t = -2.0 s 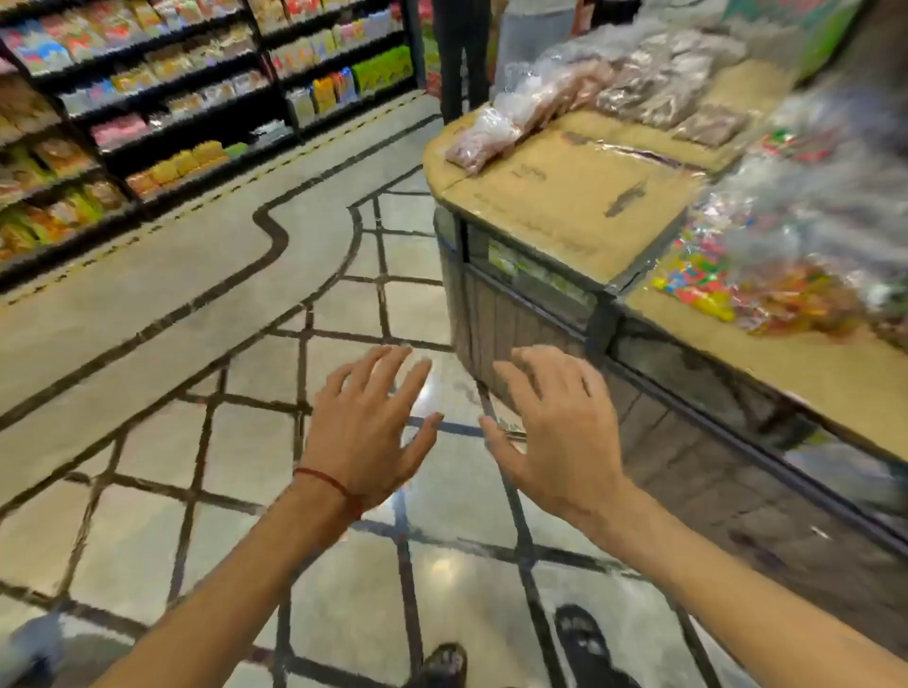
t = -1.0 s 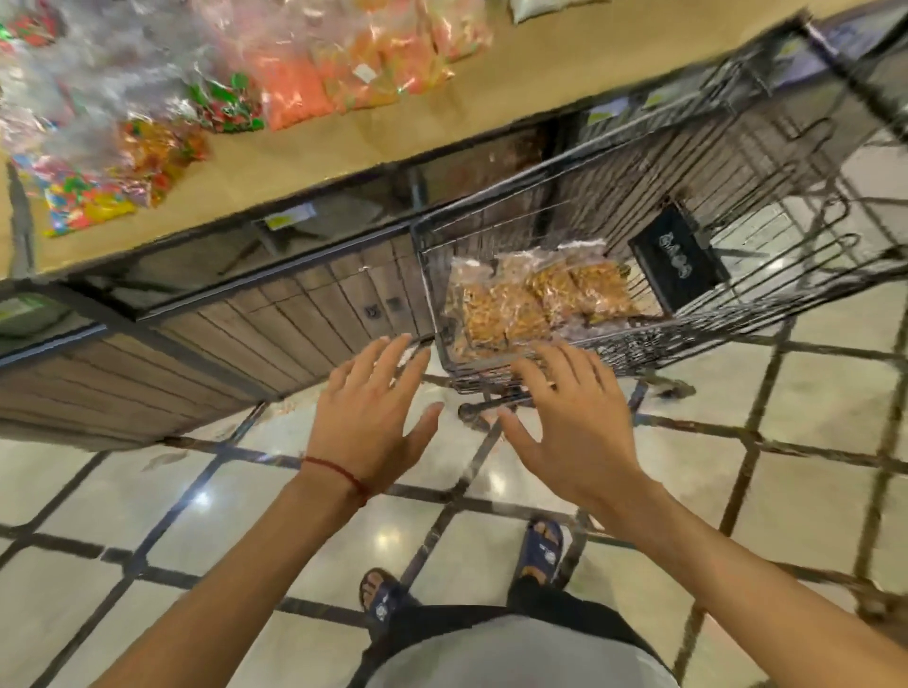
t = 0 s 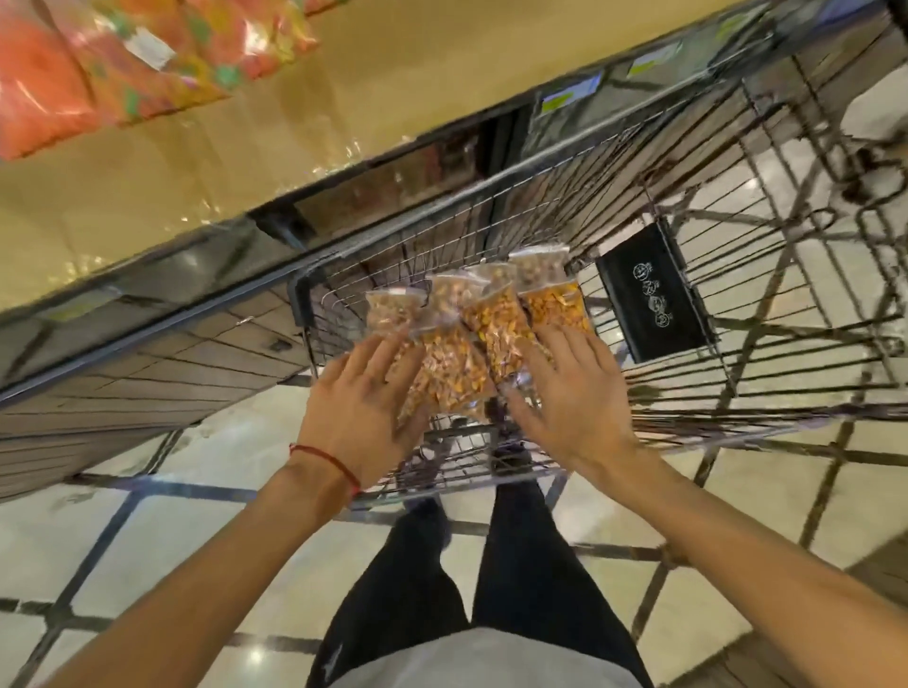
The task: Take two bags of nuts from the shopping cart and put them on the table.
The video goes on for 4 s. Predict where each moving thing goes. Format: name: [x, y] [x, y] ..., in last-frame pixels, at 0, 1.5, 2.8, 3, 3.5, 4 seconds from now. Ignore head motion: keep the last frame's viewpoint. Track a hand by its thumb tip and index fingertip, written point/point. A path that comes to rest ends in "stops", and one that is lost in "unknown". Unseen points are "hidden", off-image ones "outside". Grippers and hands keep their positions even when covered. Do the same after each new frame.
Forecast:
clear zip bag of almonds: [406, 357] [397, 366] [396, 424] [409, 449] [307, 609] outside
clear zip bag of almonds: [502, 333] [511, 332] [494, 339] [482, 358] [382, 544] outside
left hand: [430, 400]/[410, 358] [430, 368]/[382, 357] [403, 416]/[382, 417] [405, 450]/[392, 440] outside/[274, 595] outside
right hand: [505, 380]/[526, 341] [502, 344]/[513, 329] [480, 341]/[484, 319] [487, 367]/[476, 341] [371, 597]/[379, 477] outside

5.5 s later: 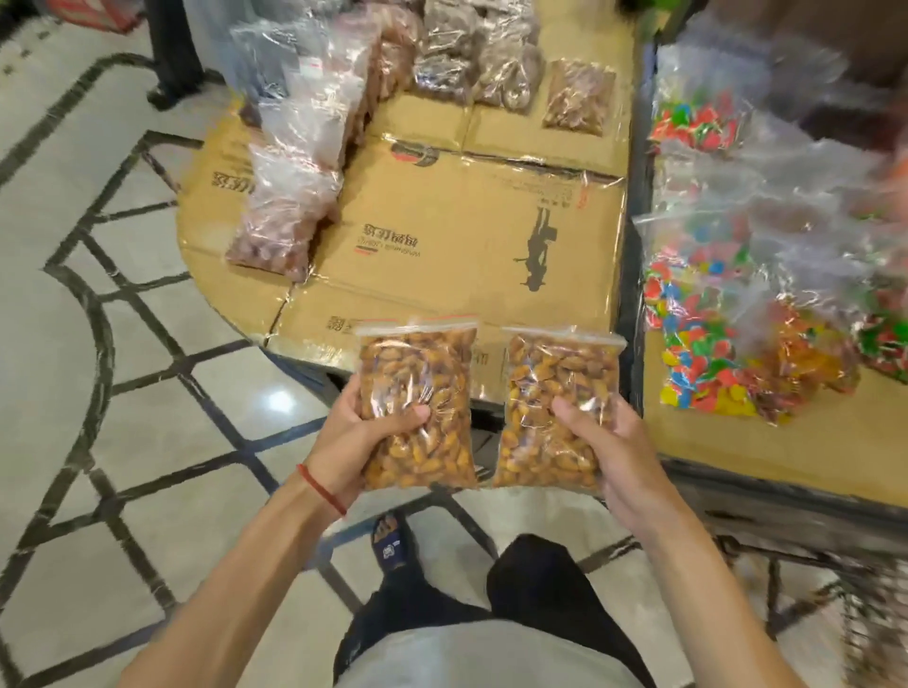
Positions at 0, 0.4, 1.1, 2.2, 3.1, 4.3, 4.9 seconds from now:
clear zip bag of almonds: [416, 406] [461, 311] [542, 170] [568, 108] [580, 88] stops
clear zip bag of almonds: [558, 410] [595, 335] [657, 219] [652, 201] [594, 122] [563, 155] [564, 153]
left hand: [430, 420]/[406, 371] [480, 313]/[460, 277] [559, 156]/[551, 144] [589, 93]/[552, 81] [519, 152]/[515, 132] [561, 148]/[544, 131] [561, 142]/[545, 127]
right hand: [553, 404]/[560, 378] [594, 312]/[604, 296] [670, 182]/[677, 180] [660, 159]/[669, 167] [587, 102]/[596, 101] [593, 138]/[608, 128] [583, 151]/[604, 138]

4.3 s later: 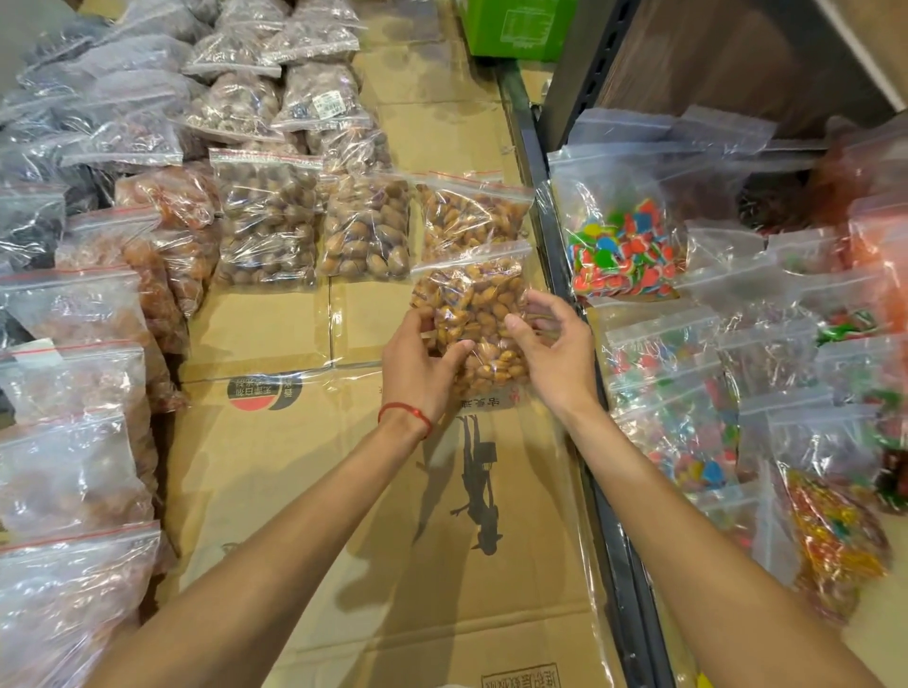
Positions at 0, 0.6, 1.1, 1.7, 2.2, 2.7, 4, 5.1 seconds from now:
left hand: [471, 342]/[441, 315] [470, 338]/[440, 311] [464, 334]/[434, 310] [465, 393]/[424, 336] [513, 519]/[503, 454] outside/[728, 638] outside outside
right hand: [509, 319]/[523, 294] [501, 339]/[521, 303] [500, 334]/[521, 302] [515, 398]/[527, 359] [587, 534]/[616, 488] outside outside outside

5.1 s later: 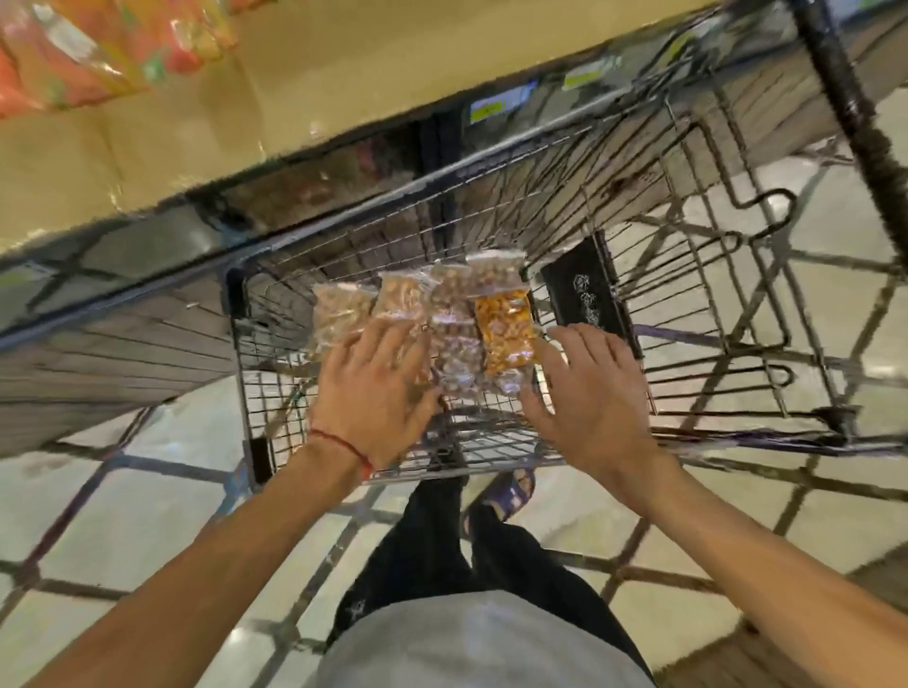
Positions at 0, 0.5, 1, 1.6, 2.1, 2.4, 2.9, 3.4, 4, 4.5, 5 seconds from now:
clear zip bag of almonds: [397, 348] [397, 348] [397, 348] [397, 348] [388, 361] [387, 362] [384, 366] [374, 359] [339, 387] [337, 515] outside
clear zip bag of almonds: [506, 331] [506, 331] [503, 327] [497, 326] [473, 335] [475, 337] [474, 342] [456, 339] [429, 357] [451, 467] [328, 637]
left hand: [440, 381]/[415, 341] [432, 348]/[421, 321] [436, 348]/[426, 320] [430, 346]/[410, 333] [399, 360]/[367, 370] [402, 353]/[369, 370] [388, 362]/[373, 371] [375, 363]/[369, 355] [330, 397]/[331, 373] [349, 549]/[320, 488] outside
right hand: [529, 376]/[548, 349] [501, 338]/[516, 329] [487, 326]/[522, 326] [486, 332]/[498, 320] [463, 324]/[471, 316] [466, 326]/[475, 316] [466, 332]/[474, 326] [448, 337]/[455, 329] [409, 360]/[428, 339] [427, 485]/[429, 423] [303, 677]/[311, 592]

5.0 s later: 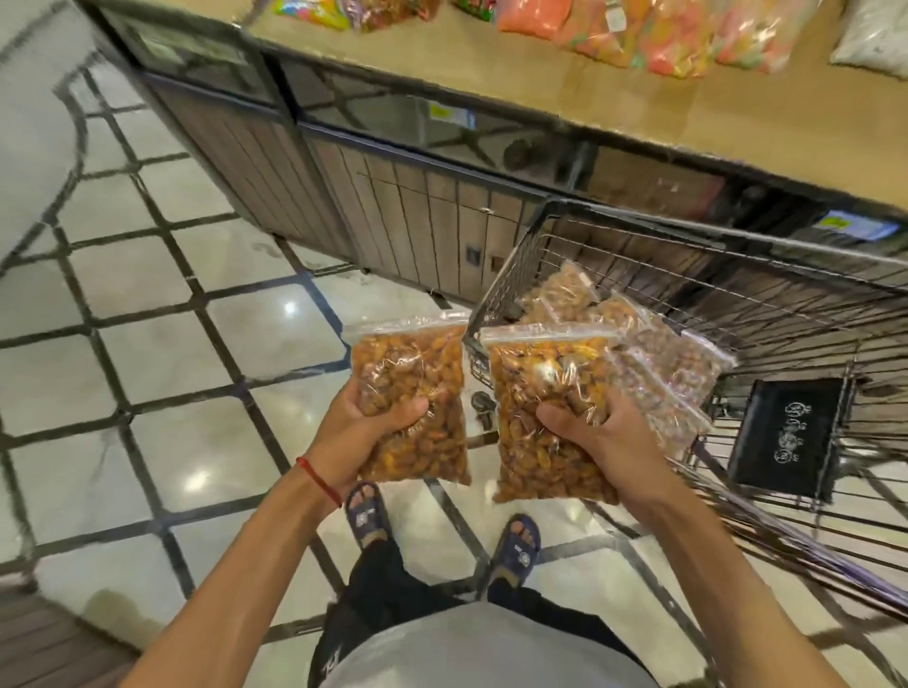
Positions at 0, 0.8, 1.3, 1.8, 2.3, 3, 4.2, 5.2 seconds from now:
clear zip bag of almonds: [411, 401] [132, 248] [134, 74] outside outside outside outside outside
clear zip bag of almonds: [553, 414] [282, 253] [268, 91] outside outside outside outside outside
left hand: [432, 409]/[409, 367] [130, 245]/[162, 238] [138, 68]/[152, 78] outside outside outside outside outside
right hand: [538, 414]/[551, 385] [242, 238]/[278, 228] [230, 66]/[264, 75] outside outside outside outside outside

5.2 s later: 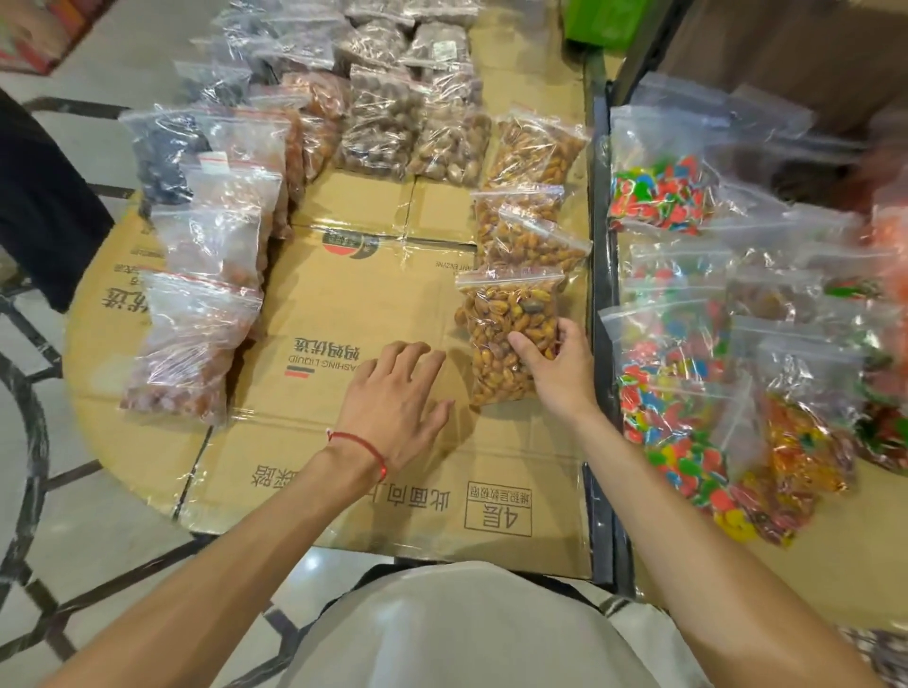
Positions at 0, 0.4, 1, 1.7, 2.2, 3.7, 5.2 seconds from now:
left hand: [447, 400]/[433, 360] [467, 393]/[459, 351] [624, 551]/[634, 491] outside outside outside outside
right hand: [509, 332]/[541, 322] [549, 376]/[574, 346] [673, 599]/[721, 570] outside outside outside outside

